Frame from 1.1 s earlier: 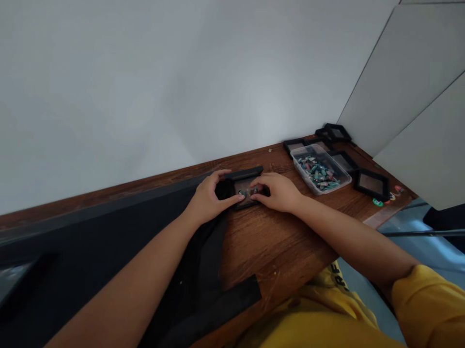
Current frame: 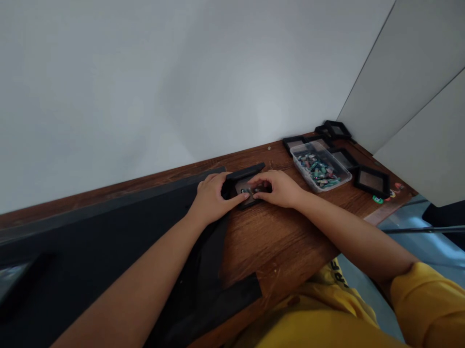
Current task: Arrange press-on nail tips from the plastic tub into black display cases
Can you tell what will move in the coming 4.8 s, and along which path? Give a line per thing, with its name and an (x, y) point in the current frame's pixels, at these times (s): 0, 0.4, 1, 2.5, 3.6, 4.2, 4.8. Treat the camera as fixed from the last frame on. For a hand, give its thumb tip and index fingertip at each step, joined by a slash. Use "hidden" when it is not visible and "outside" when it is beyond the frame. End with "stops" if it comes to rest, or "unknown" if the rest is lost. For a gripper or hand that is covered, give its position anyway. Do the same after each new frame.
left hand: (246, 192)/(235, 175) (245, 190)/(234, 177) (243, 188)/(236, 180) (243, 185)/(235, 177) (241, 185)/(234, 177) (240, 185)/(234, 178) (235, 181)/(233, 179)
right hand: (255, 196)/(246, 185) (252, 194)/(244, 183) (254, 188)/(244, 180) (257, 189)/(247, 180) (257, 187)/(249, 179) (256, 187)/(249, 177) (313, 157)/(307, 151)

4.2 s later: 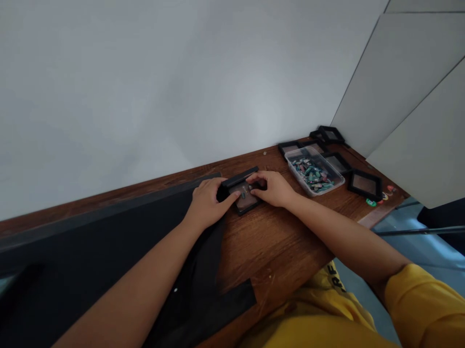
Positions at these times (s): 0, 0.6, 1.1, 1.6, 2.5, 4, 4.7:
small pale press-on nail tip: hidden hidden hidden (296, 154) (256, 188) (250, 190) (256, 190)
right hand: (252, 192)/(245, 183) (308, 161)/(301, 155) (305, 171)/(298, 167) (294, 154)/(299, 153) (257, 189)/(253, 190) (251, 189)/(251, 187) (253, 189)/(259, 194)

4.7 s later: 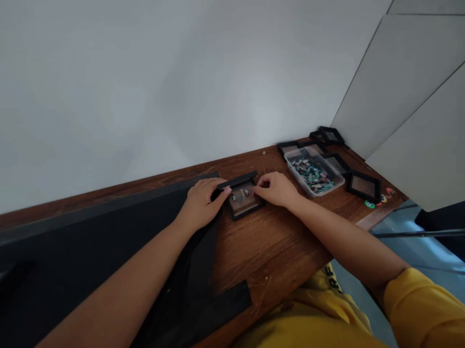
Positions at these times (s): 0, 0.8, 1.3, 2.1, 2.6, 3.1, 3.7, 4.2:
small pale press-on nail tip: (254, 189) (252, 195) (252, 188) (256, 193) (256, 198) (259, 202) (252, 206) (249, 194)
right hand: (251, 189)/(257, 194) (252, 197)/(250, 192) (252, 186)/(252, 190) (256, 190)/(256, 199) (258, 194)/(259, 199) (259, 201)/(270, 204) (255, 206)/(259, 201) (253, 193)/(253, 190)

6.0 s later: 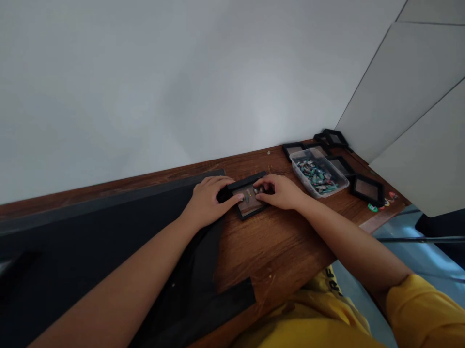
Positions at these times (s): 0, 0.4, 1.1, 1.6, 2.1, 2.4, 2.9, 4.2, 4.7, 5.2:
right hand: (258, 196)/(253, 187) (260, 196)/(256, 184) (257, 193)/(256, 186) (257, 195)/(254, 186) (257, 198)/(255, 188) (258, 197)/(255, 189) (256, 196)/(257, 186) (259, 195)/(255, 188) (261, 191)/(257, 184) (307, 175)/(303, 168)

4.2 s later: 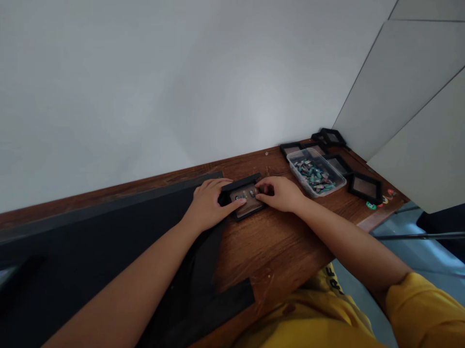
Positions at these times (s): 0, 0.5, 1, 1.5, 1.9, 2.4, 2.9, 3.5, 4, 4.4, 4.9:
translucent press-on nail tip: hidden hidden hidden hidden (301, 164) (258, 192) (252, 195) (254, 187) (245, 199) stops
left hand: (243, 197)/(236, 185) (244, 197)/(235, 185) (237, 192)/(234, 185) (234, 188)/(234, 184) (233, 188)/(234, 184) (234, 187)/(234, 185) (234, 187)/(235, 185) (233, 197)/(206, 172) (242, 203)/(218, 193) (240, 199)/(231, 201) (248, 202)/(245, 195)
right hand: (257, 196)/(254, 189) (259, 192)/(255, 184) (305, 174)/(301, 168) (301, 174)/(298, 170) (303, 164)/(302, 165) (258, 192)/(262, 180) (247, 200)/(254, 191) (250, 189)/(256, 184) (244, 200)/(250, 196) (244, 203)/(251, 193) (248, 202)/(251, 187)

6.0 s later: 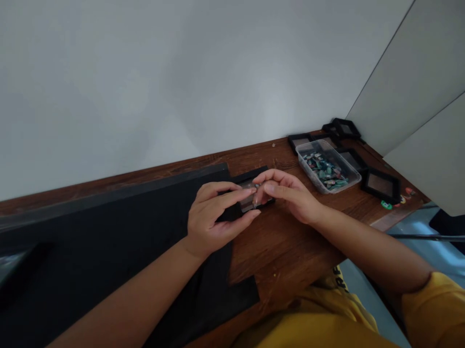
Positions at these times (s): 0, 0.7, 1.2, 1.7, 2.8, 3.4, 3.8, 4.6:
translucent press-on nail tip: (257, 196) (315, 142) hidden hidden hidden hidden hidden hidden
pinkish press-on nail tip: hidden hidden hidden hidden (265, 193) (259, 196) (255, 197) (256, 203)
left hand: (256, 205)/(253, 192) (248, 205)/(246, 206) (249, 205)/(248, 203) (249, 204)/(248, 200) (248, 204)/(247, 199) (248, 203)/(249, 193) (251, 204)/(252, 194) (257, 207)/(259, 195)
right hand: (258, 187)/(255, 184) (315, 146)/(315, 149) (312, 174)/(312, 171) (318, 171)/(311, 166) (264, 191)/(269, 198) (259, 195)/(259, 199) (253, 195)/(258, 197) (252, 206)/(255, 206)

